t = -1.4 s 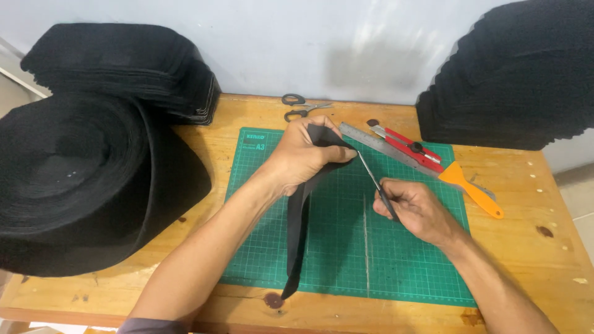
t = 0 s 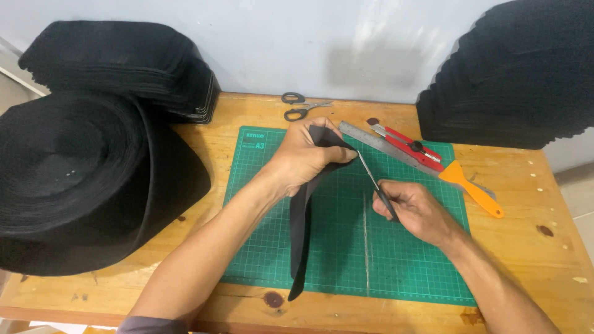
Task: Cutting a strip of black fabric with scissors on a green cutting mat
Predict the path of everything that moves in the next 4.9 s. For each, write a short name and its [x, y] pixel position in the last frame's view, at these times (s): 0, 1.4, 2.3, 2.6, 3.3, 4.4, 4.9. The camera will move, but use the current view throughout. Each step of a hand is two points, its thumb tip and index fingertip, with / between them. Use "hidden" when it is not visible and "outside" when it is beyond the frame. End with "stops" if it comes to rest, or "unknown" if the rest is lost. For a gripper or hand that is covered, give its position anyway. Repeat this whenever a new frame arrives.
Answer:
black fabric strip: [300, 209] [302, 209] [331, 204] [340, 204] [365, 221] stops
large black-handled scissors: [378, 188] [377, 187] [394, 173] [394, 169] [385, 177] stops
left hand: [353, 155]/[347, 143] [352, 157]/[346, 145] [357, 139]/[345, 130] [354, 135]/[341, 128] [366, 150]/[350, 149] [363, 149]/[343, 153] [362, 151]/[343, 153]
right hand: [372, 203]/[386, 218] [367, 200]/[385, 217] [389, 183]/[391, 204] [387, 181]/[387, 198] [376, 190]/[383, 204] [373, 189]/[376, 203] [375, 190]/[381, 206]

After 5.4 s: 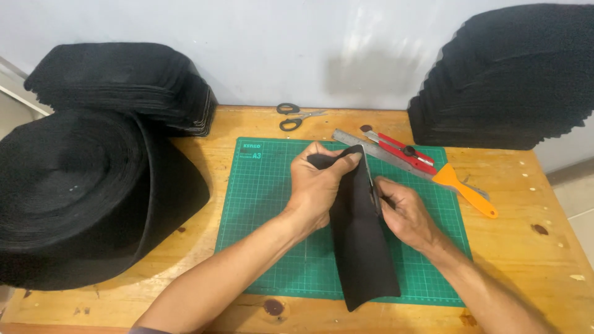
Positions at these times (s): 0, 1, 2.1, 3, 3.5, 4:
black fabric strip: [358, 228] [350, 237] [323, 222] [312, 233] [321, 220] [313, 216]
large black-handled scissors: [372, 186] [406, 162] [388, 164] [376, 179] [386, 169] [389, 174]
left hand: [356, 158]/[339, 161] [373, 178]/[358, 166] [344, 170]/[343, 169] [362, 206]/[358, 199] [350, 196]/[356, 187] [359, 170]/[365, 165]
right hand: [365, 195]/[372, 211] [388, 178]/[393, 168] [378, 185]/[388, 176] [369, 193]/[379, 182] [374, 190]/[386, 180] [380, 185]/[380, 193]

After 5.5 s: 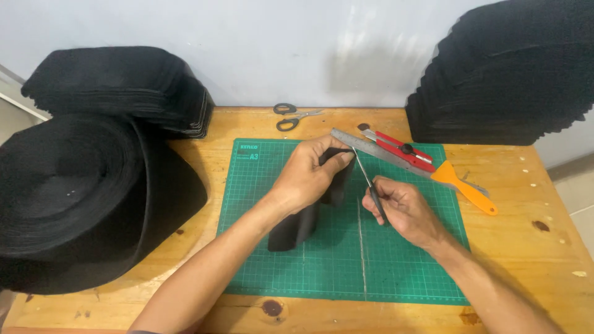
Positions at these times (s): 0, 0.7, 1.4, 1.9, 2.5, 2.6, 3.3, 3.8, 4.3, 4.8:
black fabric strip: [304, 218] [324, 229] [324, 230] [320, 223] [311, 214] [310, 214] [305, 214] [299, 212] [299, 211] [314, 221]
left hand: [348, 157]/[356, 155] [358, 163]/[363, 162] [356, 163]/[361, 160] [354, 161]/[360, 156] [347, 162]/[355, 157] [348, 161]/[355, 157] [350, 166]/[356, 165] [345, 168]/[350, 167] [344, 167]/[351, 164] [350, 163]/[357, 157]
right hand: [363, 201]/[374, 213] [363, 197]/[366, 212] [360, 197]/[361, 212] [360, 199]/[365, 216] [360, 201]/[369, 222] [360, 202]/[369, 222] [360, 207]/[367, 224] [363, 208]/[372, 221] stops

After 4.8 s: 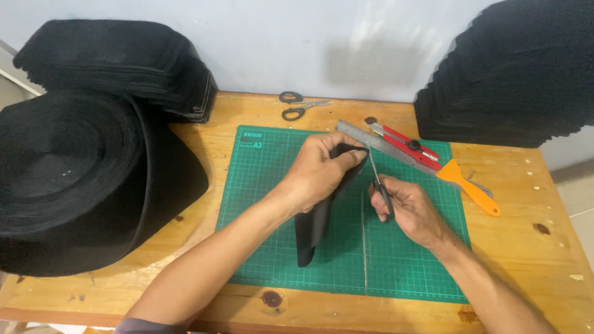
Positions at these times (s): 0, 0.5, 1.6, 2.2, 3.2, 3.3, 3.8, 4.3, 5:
black fabric strip: [319, 213] [319, 214] [315, 209] [307, 205] [299, 203] [302, 200] [329, 183] [334, 186] [339, 190]
large black-handled scissors: [378, 182] [377, 182] [378, 182] [376, 185] [391, 180] [396, 175] [414, 161] [410, 159] [388, 186]
left hand: [360, 157]/[366, 151] [361, 156]/[366, 152] [358, 158]/[365, 153] [355, 159]/[361, 158] [347, 154]/[352, 153] [347, 150]/[352, 147] [351, 134]/[350, 128] [358, 140]/[351, 132] [365, 147]/[358, 138]
right hand: [372, 196]/[376, 214] [370, 195]/[379, 215] [371, 195]/[381, 217] [369, 199]/[380, 219] [388, 193]/[396, 209] [392, 190]/[397, 204] [412, 174]/[406, 189] [400, 174]/[397, 186] [375, 199]/[381, 205]

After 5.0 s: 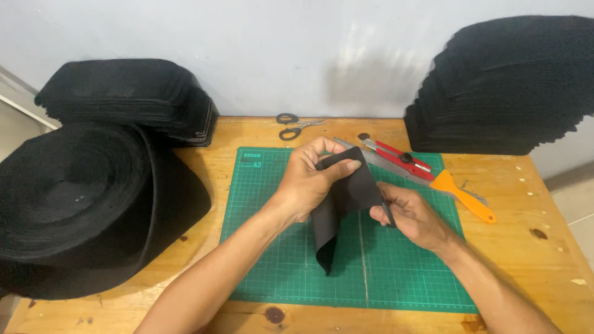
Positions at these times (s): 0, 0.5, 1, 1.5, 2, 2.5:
black fabric strip: [334, 204] [335, 206] [335, 207] [336, 206] [342, 208] [346, 211]
large black-handled scissors: [381, 198] [379, 194] [378, 193] [378, 194] [403, 174] [383, 179]
left hand: [355, 162]/[348, 154] [356, 166]/[348, 157] [357, 167]/[350, 158] [358, 168]/[350, 160] [359, 167]/[352, 162] [362, 168]/[355, 167]
right hand: [370, 211]/[376, 217] [370, 204]/[379, 215] [370, 204]/[376, 215] [369, 204]/[376, 216] [394, 191]/[387, 184] [371, 204]/[382, 184]

